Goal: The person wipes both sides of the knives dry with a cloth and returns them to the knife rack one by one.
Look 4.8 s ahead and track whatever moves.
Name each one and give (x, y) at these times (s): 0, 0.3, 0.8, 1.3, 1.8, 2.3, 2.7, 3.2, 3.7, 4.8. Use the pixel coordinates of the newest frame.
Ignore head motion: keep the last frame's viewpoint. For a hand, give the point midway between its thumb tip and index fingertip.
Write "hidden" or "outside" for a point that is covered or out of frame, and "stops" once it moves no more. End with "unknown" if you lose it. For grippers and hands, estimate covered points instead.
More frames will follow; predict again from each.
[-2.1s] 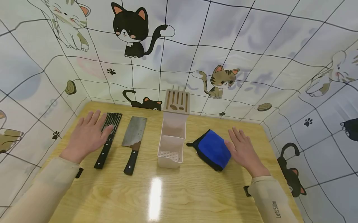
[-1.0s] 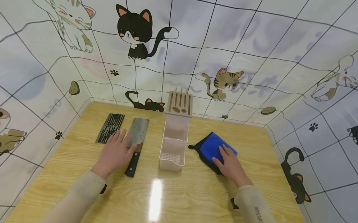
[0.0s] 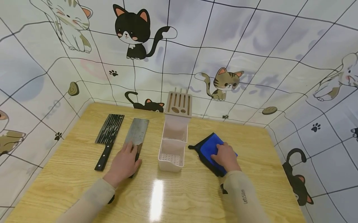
plain steel cleaver with black handle: (136, 137) (136, 137) (134, 137) (135, 129) (135, 120) (142, 109) (153, 107) (158, 104) (157, 108) (167, 99)
blue cloth with black trim: (213, 152) (212, 152) (211, 153) (210, 153) (212, 149) (203, 132) (193, 125) (179, 113) (169, 110) (172, 116)
right hand: (217, 151) (217, 151) (216, 154) (219, 156) (220, 144) (213, 128) (202, 119) (190, 108) (178, 107) (176, 116)

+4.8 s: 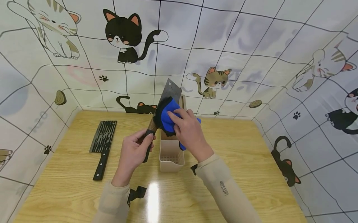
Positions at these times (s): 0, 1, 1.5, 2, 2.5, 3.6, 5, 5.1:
plain steel cleaver with black handle: (164, 101) (158, 119) (157, 121) (158, 122) (162, 120) (159, 121) (163, 99) (163, 97)
blue cloth with black trim: (171, 117) (171, 109) (170, 107) (170, 108) (174, 101) (174, 112) (169, 121) (169, 120)
right hand: (174, 117) (175, 107) (174, 103) (174, 102) (179, 95) (180, 104) (173, 114) (172, 113)

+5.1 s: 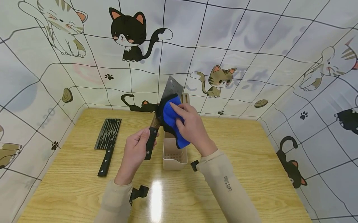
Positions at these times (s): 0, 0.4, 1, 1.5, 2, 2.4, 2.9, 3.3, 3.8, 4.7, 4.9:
plain steel cleaver with black handle: (167, 95) (169, 94) (167, 99) (168, 101) (171, 100) (171, 99) (169, 100) (165, 110) (167, 118) (162, 116) (165, 119)
blue cloth with black trim: (173, 118) (170, 117) (168, 128) (167, 125) (170, 121) (174, 120) (177, 118) (178, 117) (182, 110) (177, 116) (181, 112)
left hand: (155, 130) (156, 131) (154, 131) (153, 133) (156, 134) (156, 136) (157, 136) (158, 136) (159, 138) (157, 137) (157, 140)
right hand: (176, 111) (170, 114) (165, 120) (163, 126) (169, 120) (175, 114) (180, 109) (180, 110) (186, 103) (179, 109) (183, 106)

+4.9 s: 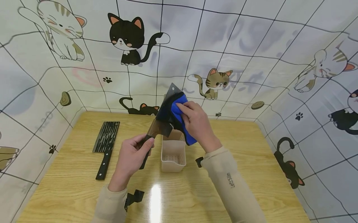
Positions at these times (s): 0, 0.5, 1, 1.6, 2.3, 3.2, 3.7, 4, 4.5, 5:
plain steel cleaver with black handle: (163, 120) (165, 118) (166, 118) (166, 121) (168, 122) (160, 130) (152, 141) (153, 140) (166, 124) (170, 122)
blue cloth with black trim: (179, 114) (183, 111) (182, 110) (183, 111) (186, 110) (174, 119) (170, 124) (172, 122) (182, 114) (186, 112)
left hand: (155, 142) (156, 147) (153, 142) (156, 145) (155, 149) (158, 146) (158, 143) (159, 145) (160, 147) (160, 149)
right hand: (181, 108) (186, 103) (184, 101) (187, 100) (189, 99) (170, 118) (164, 127) (168, 124) (181, 113) (187, 102)

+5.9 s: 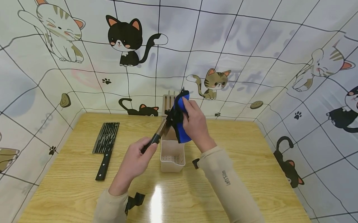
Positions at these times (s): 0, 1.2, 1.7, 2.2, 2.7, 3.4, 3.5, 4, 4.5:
plain steel cleaver with black handle: (166, 122) (171, 104) (170, 110) (170, 115) (172, 107) (169, 106) stops
blue cloth with black trim: (181, 115) (176, 116) (178, 114) (183, 113) (191, 114) (197, 112) (196, 111) (193, 108) (187, 110)
left hand: (159, 147) (162, 130) (163, 136) (163, 136) (164, 135) (161, 136) (160, 136) (159, 139) (159, 139)
right hand: (185, 104) (179, 106) (182, 105) (187, 102) (195, 101) (202, 101) (201, 100) (194, 100) (185, 107)

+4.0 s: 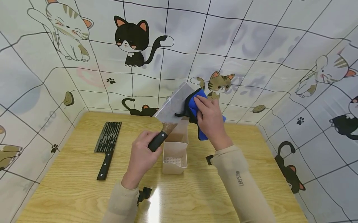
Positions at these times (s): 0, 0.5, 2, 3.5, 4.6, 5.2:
plain steel cleaver with black handle: (173, 108) (172, 109) (170, 116) (183, 102) (173, 104) (173, 105)
blue cloth with black trim: (197, 110) (191, 112) (188, 107) (183, 116) (180, 123) (180, 124)
right hand: (198, 102) (189, 109) (183, 105) (169, 125) (172, 128) (172, 130)

